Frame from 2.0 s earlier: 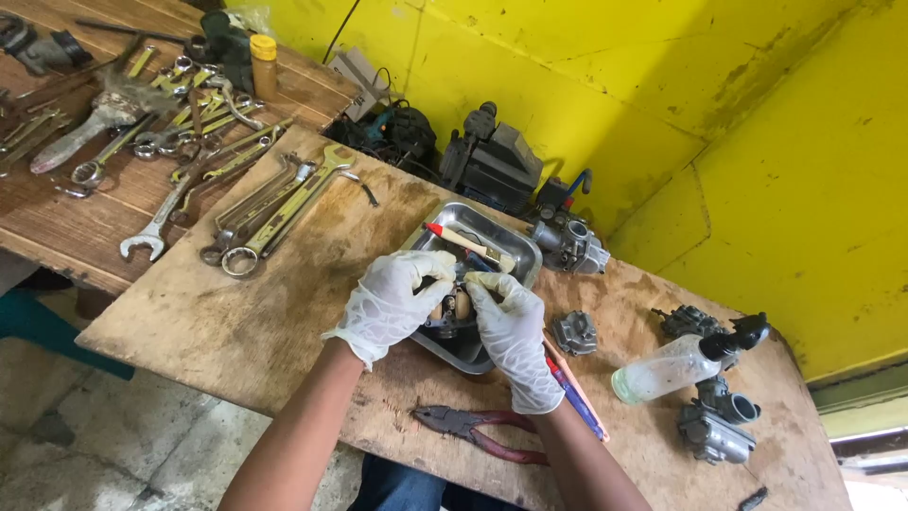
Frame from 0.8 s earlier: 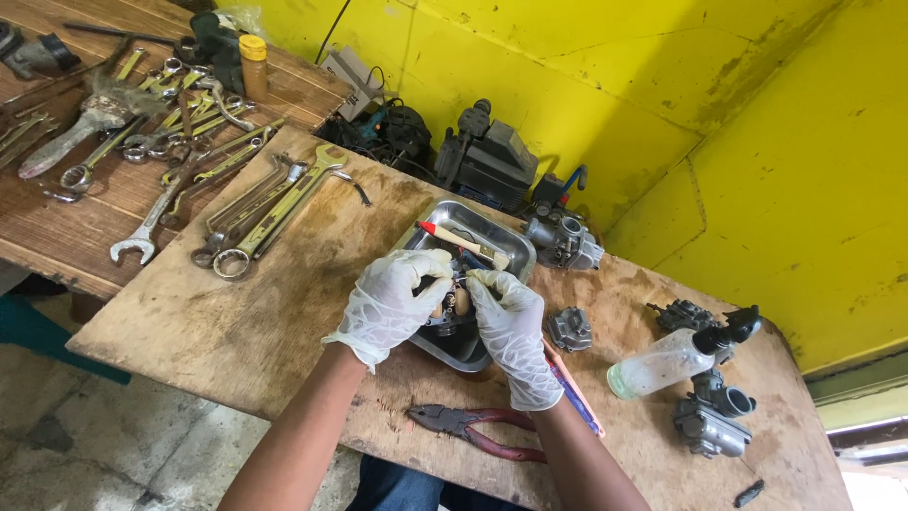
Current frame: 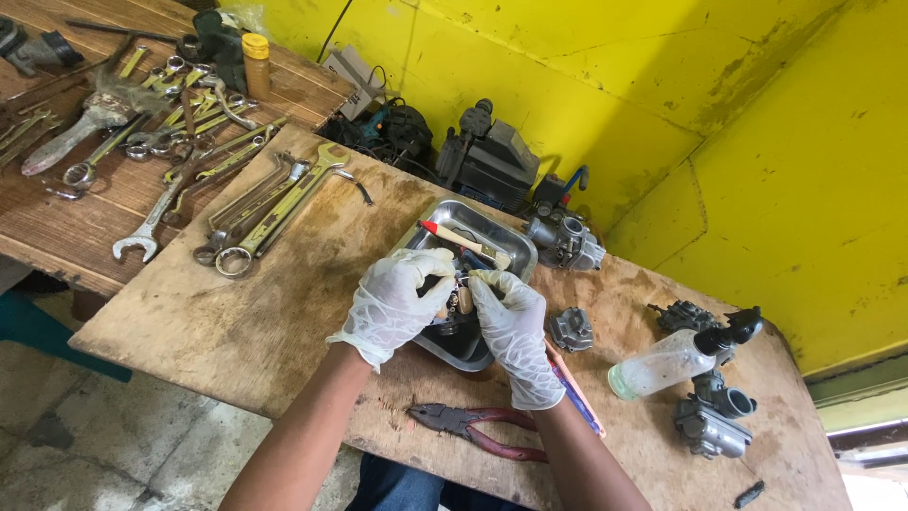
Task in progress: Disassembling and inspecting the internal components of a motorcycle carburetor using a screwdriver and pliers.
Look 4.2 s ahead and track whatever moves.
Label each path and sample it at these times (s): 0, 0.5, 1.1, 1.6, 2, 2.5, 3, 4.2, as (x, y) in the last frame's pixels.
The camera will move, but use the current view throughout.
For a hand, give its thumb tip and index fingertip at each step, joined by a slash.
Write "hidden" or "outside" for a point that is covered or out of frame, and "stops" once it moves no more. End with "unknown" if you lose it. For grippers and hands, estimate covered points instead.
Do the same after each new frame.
left hand: (459, 283)/(454, 278) (457, 278)/(454, 274) (459, 279)/(455, 275) (456, 278)/(456, 276) (456, 270)/(460, 259) (458, 297)/(465, 261) (466, 312)/(460, 253) (467, 313)/(457, 261)
right hand: (460, 284)/(467, 275) (468, 284)/(476, 274) (466, 283)/(475, 274) (426, 316)/(459, 276) (434, 302)/(465, 273) (452, 294)/(474, 266) (463, 287)/(476, 261) (474, 313)/(476, 263)

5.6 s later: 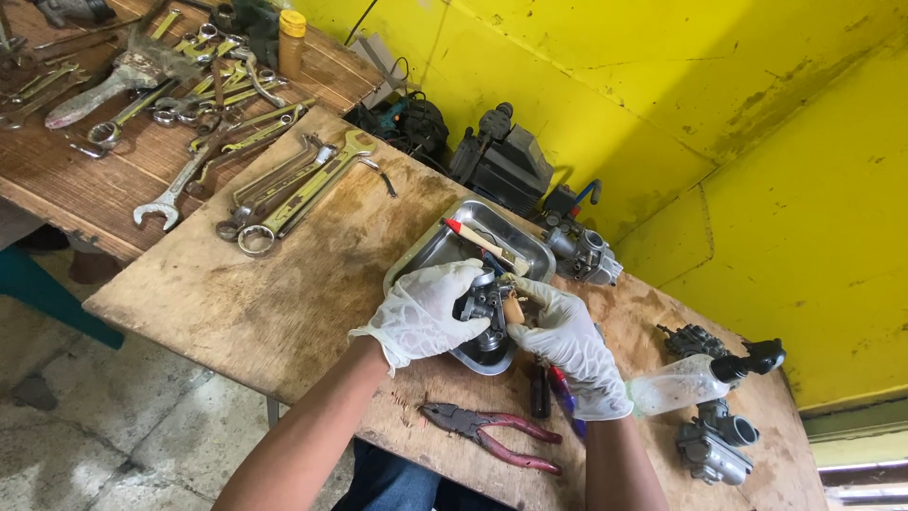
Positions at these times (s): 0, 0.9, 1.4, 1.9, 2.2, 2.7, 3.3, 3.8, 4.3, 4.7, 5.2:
blue-handled screwdriver with red collar: (565, 400) (565, 400) (565, 400) (565, 400) (565, 400) (576, 396) (566, 290) (557, 295) stops
left hand: (489, 323)/(484, 272) (491, 326)/(489, 277) (484, 332)/(489, 281) (472, 331)/(489, 282) (470, 337)/(490, 286) (458, 327)/(487, 286) (458, 338)/(488, 300) (459, 337)/(487, 308) (457, 337)/(487, 309) (455, 338)/(485, 307) (458, 337)/(486, 301)
right hand: (500, 326)/(507, 280) (507, 323)/(506, 284) (494, 326)/(504, 276) (524, 313)/(528, 277) (538, 358)/(544, 355) (567, 390)/(573, 394) (586, 268)/(583, 271) (586, 274)/(586, 276) (569, 280)/(569, 281) stops

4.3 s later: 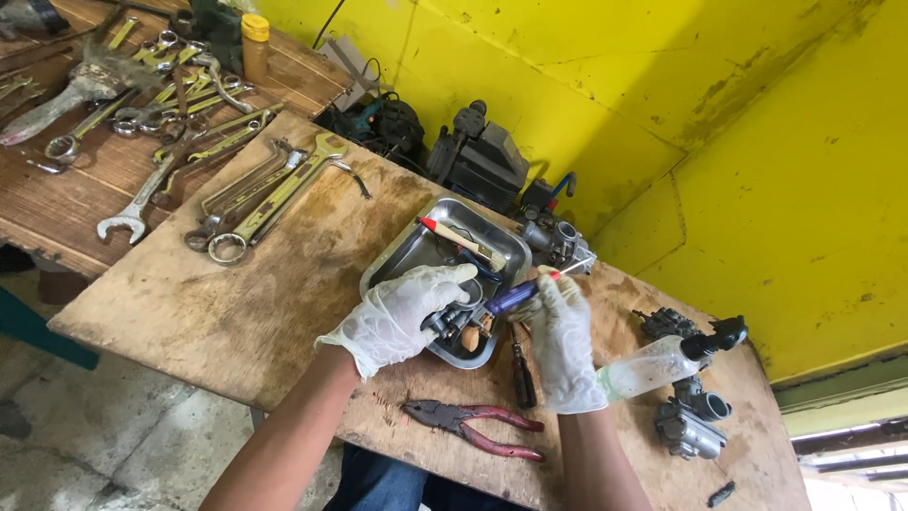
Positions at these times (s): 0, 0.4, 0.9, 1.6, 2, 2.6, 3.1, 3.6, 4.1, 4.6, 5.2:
carburetor body with tan floats: (457, 317) (457, 315) (456, 314) (453, 308) (455, 309) (455, 312) (449, 302) (448, 302) (450, 304) (452, 299) (457, 298)
blue-handled screwdriver with red collar: (522, 292) (524, 291) (527, 289) (517, 311) (515, 314) (511, 318) (542, 316) (515, 311) (544, 349) (518, 313) (486, 314)
left hand: (436, 333)/(464, 303) (435, 334)/(462, 301) (438, 333)/(463, 296) (439, 331)/(456, 288) (438, 329)/(458, 290) (442, 330)/(461, 294) (437, 328)/(450, 284) (431, 328)/(453, 282) (431, 328)/(451, 283) (440, 326)/(451, 278) (455, 324)/(452, 273)
right hand: (543, 271)/(543, 271) (548, 274)/(549, 269) (547, 271)/(548, 269) (453, 318)/(475, 291) (463, 313)/(476, 294) (476, 320)/(484, 303) (534, 297)/(520, 297) (538, 306)/(530, 291) (542, 301)/(526, 289) (542, 318)/(541, 299) (502, 336)/(499, 326)

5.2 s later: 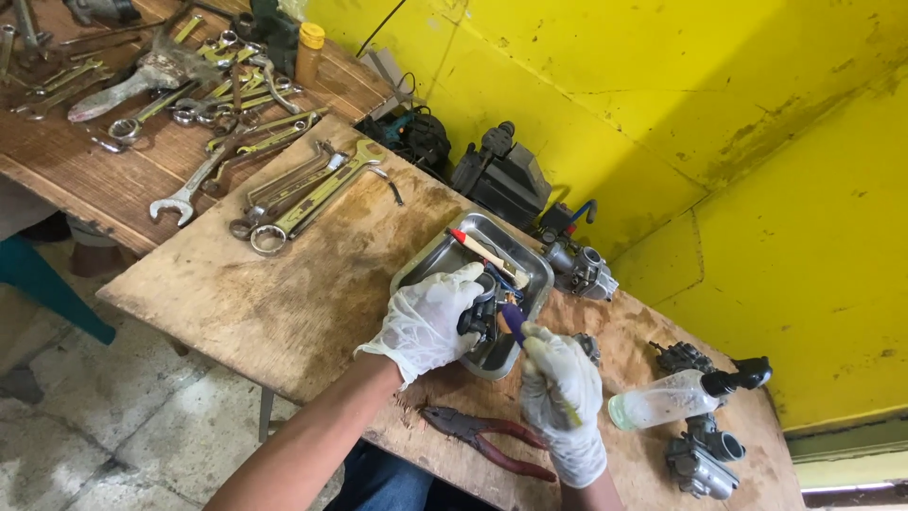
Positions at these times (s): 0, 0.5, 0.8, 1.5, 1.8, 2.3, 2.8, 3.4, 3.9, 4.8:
blue-handled screwdriver with red collar: (519, 328) (527, 334) (572, 320) (562, 332) hidden hidden hidden (559, 391) stops
right hand: (532, 351)/(530, 342) (545, 365)/(545, 349) (545, 317)/(542, 305) (537, 326)/(539, 296) (521, 343)/(529, 329) (512, 348)/(518, 315) (509, 362)/(511, 314) (586, 343)/(593, 332) (565, 359)/(579, 351) (608, 335)/(592, 310)

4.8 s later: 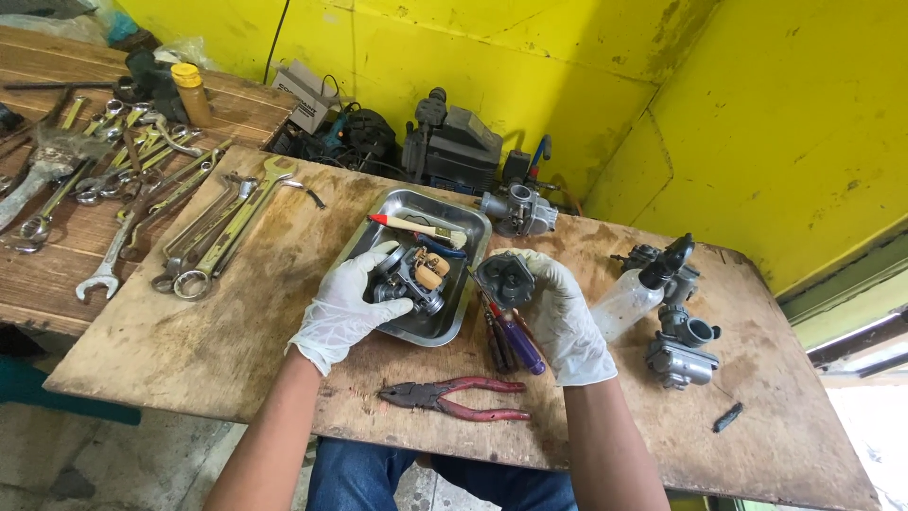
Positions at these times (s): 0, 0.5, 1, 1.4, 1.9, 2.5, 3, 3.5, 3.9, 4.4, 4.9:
gray metal carburetor float bowl: (505, 280) (481, 270) (448, 269) (445, 270) (438, 277) (436, 275) (443, 274) (492, 252) (498, 260) (495, 269) (494, 268)
left hand: (414, 310)/(399, 263) (414, 311)/(399, 263) (416, 311)/(402, 264) (413, 312)/(401, 263) (414, 312)/(402, 265) (415, 313)/(403, 265) (415, 316)/(403, 264) (413, 316)/(403, 267) (419, 329)/(411, 276) stops
right hand: (522, 263)/(506, 245) (469, 287)/(480, 249) (439, 283)/(460, 235) (432, 289)/(455, 239) (434, 299)/(451, 249) (439, 287)/(454, 256) (450, 277)/(463, 250) (497, 248)/(508, 232) (509, 246)/(509, 229) (509, 258)/(503, 231) (504, 263)/(500, 231)

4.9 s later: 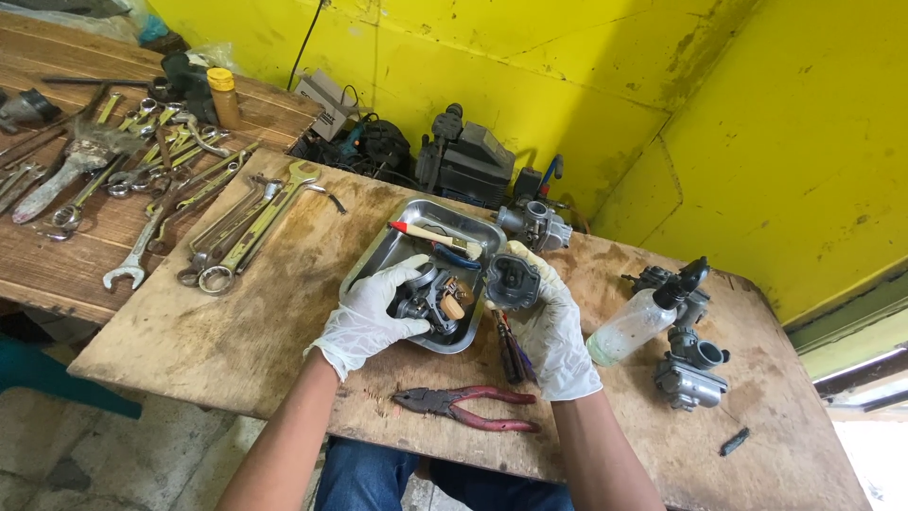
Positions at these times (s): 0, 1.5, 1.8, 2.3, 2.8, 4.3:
gray metal carburetor float bowl: (512, 281) (505, 280) (500, 281) (493, 289) (501, 291) (488, 289)
left hand: (438, 339)/(432, 282) (419, 321)/(437, 267) (413, 312)/(439, 254) (410, 304)/(437, 265) (414, 303)/(439, 255) (415, 303)/(437, 254)
right hand: (523, 278)/(519, 246) (522, 272)/(512, 248) (524, 276)/(510, 254) (516, 307)/(489, 260) (525, 294)/(483, 263) (516, 283)/(486, 258)

